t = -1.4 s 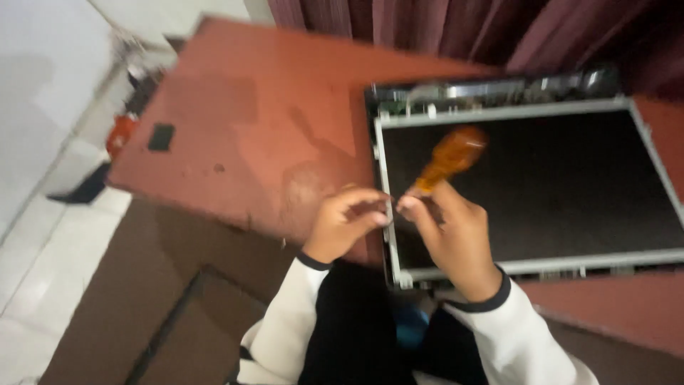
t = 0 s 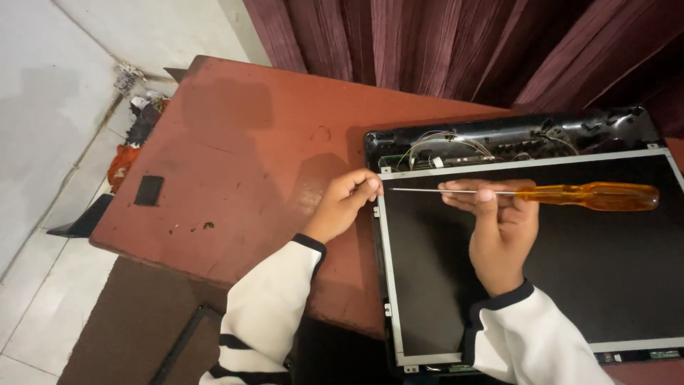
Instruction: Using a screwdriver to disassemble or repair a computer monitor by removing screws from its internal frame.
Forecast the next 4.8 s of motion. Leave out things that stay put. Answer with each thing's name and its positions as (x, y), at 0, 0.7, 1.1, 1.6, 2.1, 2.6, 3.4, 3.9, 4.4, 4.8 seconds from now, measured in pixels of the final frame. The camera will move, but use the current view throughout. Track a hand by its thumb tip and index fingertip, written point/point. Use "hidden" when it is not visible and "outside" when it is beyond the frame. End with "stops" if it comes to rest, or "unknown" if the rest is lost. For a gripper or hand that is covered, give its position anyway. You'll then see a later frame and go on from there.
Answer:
orange-handled screwdriver: (534, 194) (524, 194) (520, 195) (504, 201) (423, 133) (414, 140) (411, 139) (406, 141) (405, 148) (407, 153)
left hand: (375, 177)/(383, 190) (383, 186)/(389, 196) (384, 188)/(389, 198) (389, 194)/(393, 204) (384, 203)/(388, 201) (382, 201)/(385, 201) (385, 208)/(387, 198) (386, 206)/(385, 189) (386, 204)/(382, 198) (385, 205)/(385, 197)
right hand: (490, 185)/(489, 186) (478, 190)/(480, 189) (474, 191)/(476, 191) (453, 199)/(456, 198) (399, 161)/(406, 165) (393, 164)/(400, 171) (389, 167)/(398, 172) (377, 179)/(390, 179) (372, 179)/(380, 179) (376, 183)/(380, 173)

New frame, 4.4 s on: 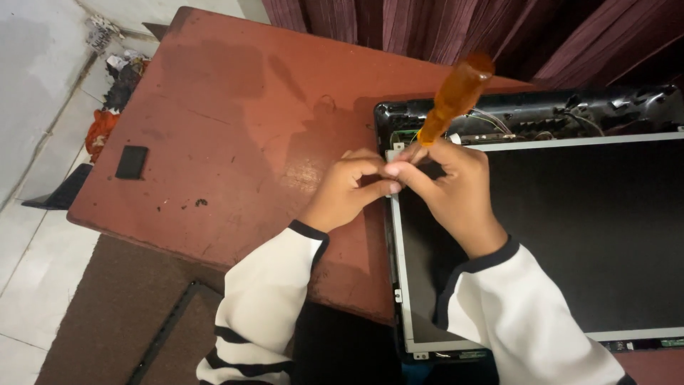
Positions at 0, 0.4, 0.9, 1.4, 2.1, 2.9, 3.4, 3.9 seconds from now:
orange-handled screwdriver: (436, 125) (439, 132) (373, 120) (385, 120) (453, 108) outside outside outside
opened black LCD monitor: (545, 228) (545, 228) (545, 228) (545, 228) (545, 228) (487, 247) (476, 259) (467, 269)
left hand: (400, 187)/(395, 180) (399, 188)/(399, 179) (397, 188)/(395, 184) (394, 185)/(386, 178) (372, 156)/(380, 143) (351, 175)/(347, 206) unknown
right hand: (389, 160)/(399, 160) (394, 164)/(399, 154) (391, 165)/(384, 148) (382, 160)/(380, 160) (434, 161)/(443, 169) outside outside outside/(610, 379)

